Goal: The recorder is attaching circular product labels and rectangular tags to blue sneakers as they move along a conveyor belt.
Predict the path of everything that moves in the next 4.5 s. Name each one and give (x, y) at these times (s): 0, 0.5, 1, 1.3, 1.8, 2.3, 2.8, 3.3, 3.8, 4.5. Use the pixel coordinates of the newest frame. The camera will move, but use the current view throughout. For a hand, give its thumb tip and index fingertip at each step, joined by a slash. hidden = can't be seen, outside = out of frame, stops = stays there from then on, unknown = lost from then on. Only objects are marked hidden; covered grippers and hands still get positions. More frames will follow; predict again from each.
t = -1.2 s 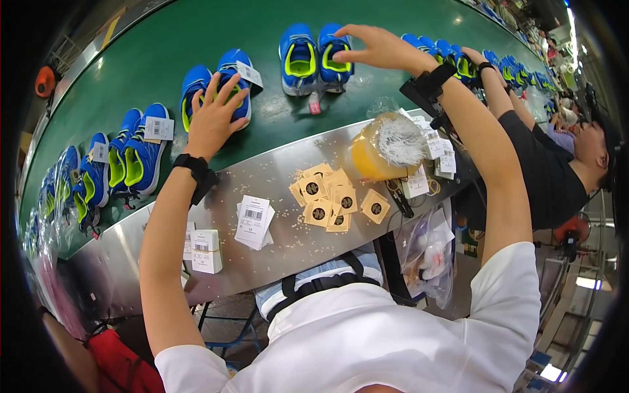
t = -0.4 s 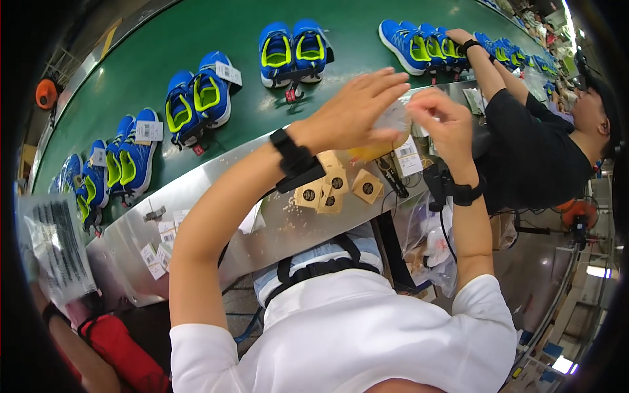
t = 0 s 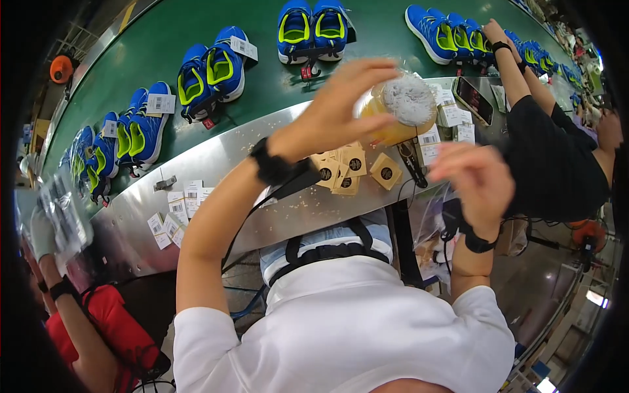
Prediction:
pair of blue sneakers: (434, 34) (434, 34) (434, 34) (434, 34) (434, 34) (434, 34) (434, 34) (434, 34) (434, 34) (400, 44)
white and green barcode tag: (263, 183) (264, 175) (262, 177) (264, 177) (322, 181) (338, 173) (344, 172) (349, 163) (380, 106) (459, 59)
brown card with circular logo: hidden (327, 173) (333, 172) (335, 167) (338, 157) (350, 151) (353, 149) (356, 149) (403, 93) (462, 53)
left hand: (387, 115)/(400, 75) (262, 168)/(239, 164) (258, 163)/(251, 168) (259, 162)/(256, 161) (322, 162)/(322, 153) (340, 160)/(335, 152) (346, 161)/(338, 153) (353, 165)/(348, 155) (403, 131)/(403, 110) (431, 76)/(423, 69)
right hand: (449, 164)/(445, 164) (338, 178)/(341, 169) (340, 173)/(349, 167) (354, 174)/(355, 169) (378, 168)/(371, 142) (366, 165)/(358, 139) (369, 160)/(366, 136) (369, 157)/(367, 135) (424, 104)/(423, 95) (455, 36)/(450, 31)

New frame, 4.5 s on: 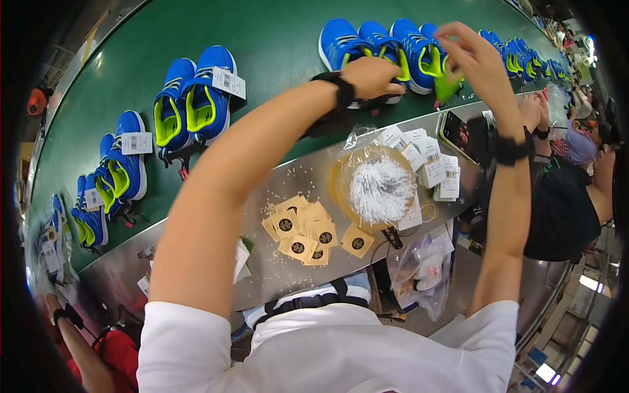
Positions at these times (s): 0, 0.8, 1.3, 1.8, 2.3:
pair of blue sneakers: (358, 53) (277, 85) (270, 86) (251, 90) (251, 90)
white and green barcode tag: (447, 84) hidden hidden (281, 52) (281, 52)
left hand: (403, 94)/(393, 80) (293, 49)/(296, 46) (286, 48)/(286, 46) (262, 28)/(271, 26) (251, 33)/(258, 30)
right hand: (443, 45)/(436, 34) (313, 43)/(312, 42) (292, 44)/(293, 41) (289, 15)/(283, 17) (288, 38)/(285, 41)

